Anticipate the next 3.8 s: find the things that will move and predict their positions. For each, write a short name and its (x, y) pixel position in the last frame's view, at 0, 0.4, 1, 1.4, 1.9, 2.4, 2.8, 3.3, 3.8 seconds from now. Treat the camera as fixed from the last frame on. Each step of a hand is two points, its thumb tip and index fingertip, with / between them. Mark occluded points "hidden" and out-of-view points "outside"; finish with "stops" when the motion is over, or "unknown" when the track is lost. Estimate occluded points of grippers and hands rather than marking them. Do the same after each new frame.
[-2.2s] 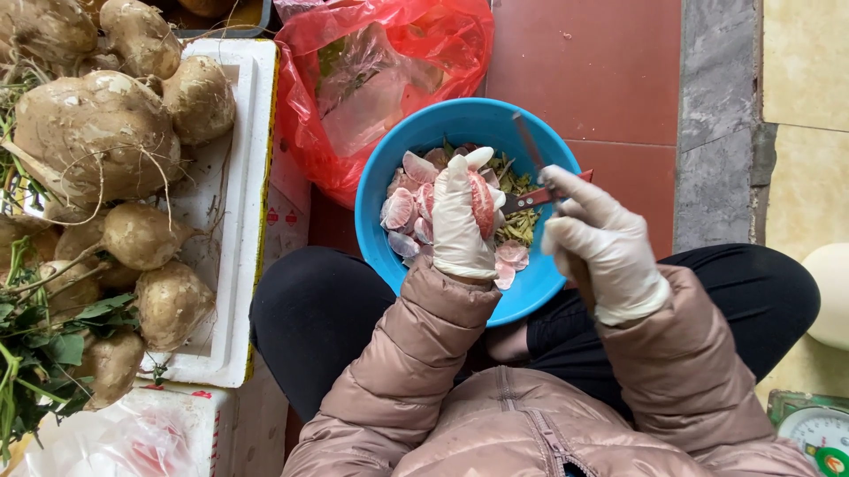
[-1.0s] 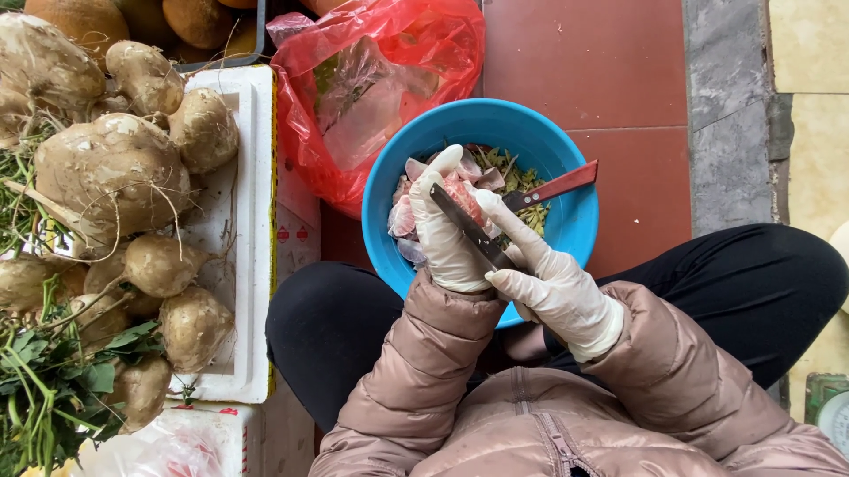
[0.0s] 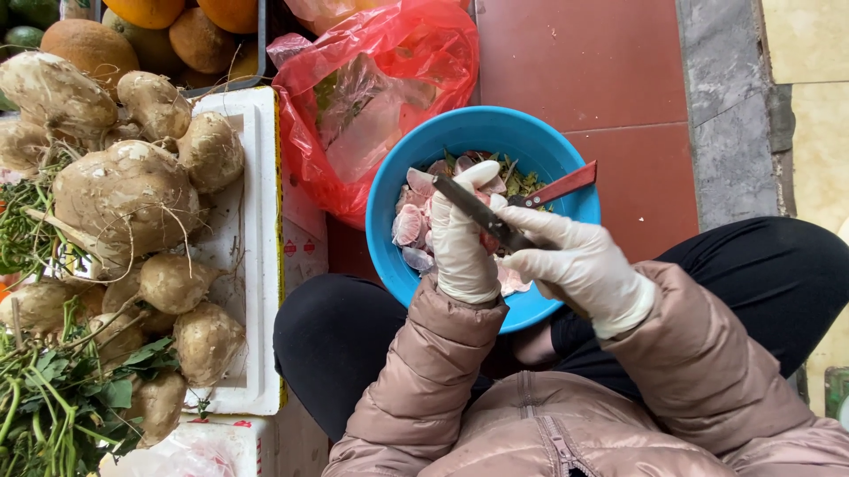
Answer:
dark-bladed knife with brown wooden handle: (512, 238) (573, 264) (506, 255) (498, 244) (507, 241) (521, 230) (455, 231) (426, 332) (483, 278)
pink pomelo flesh segment: (486, 231) (475, 218) (471, 211) (478, 221) (483, 232) (449, 226) (374, 260) (366, 317) (348, 343)
left hand: (458, 182)/(486, 172) (452, 181)/(480, 169) (438, 186)/(462, 165) (445, 190)/(467, 176) (464, 191)/(478, 178) (421, 184)/(456, 170) (355, 246)/(348, 212) (385, 316)/(310, 239) (351, 354)/(286, 273)
right hand: (506, 261)/(504, 206) (549, 247)/(527, 195) (506, 273)/(496, 209) (494, 264)/(489, 202) (501, 269)/(501, 208) (503, 219)/(504, 194) (449, 240)/(457, 220) (432, 364)/(384, 272) (466, 266)/(442, 213)

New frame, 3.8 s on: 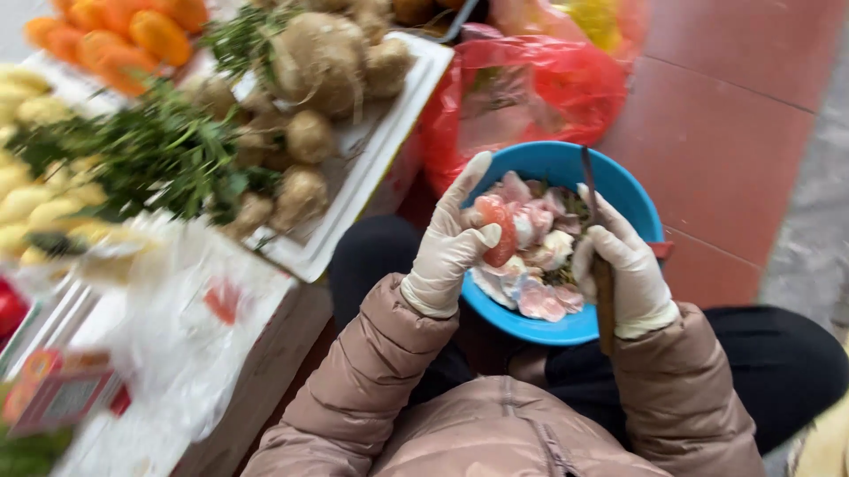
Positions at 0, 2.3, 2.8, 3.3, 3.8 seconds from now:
dark-bladed knife with brown wooden handle: (598, 252) (601, 247) (594, 233) (600, 202) (584, 249)
pink pomelo flesh segment: (496, 227) (250, 298) stops
pomelo piece with white pith and membrane: (533, 220) (533, 220) (533, 220) (521, 221) (534, 192)
left hand: (503, 229)/(481, 156) (235, 308)/(210, 301) (506, 228)/(499, 227) (513, 228)/(500, 238) (530, 157)/(526, 167)
right hand: (593, 233)/(589, 189) (586, 236)/(614, 199) (583, 238)/(586, 224) (612, 184)/(610, 171) (584, 233)/(577, 194)

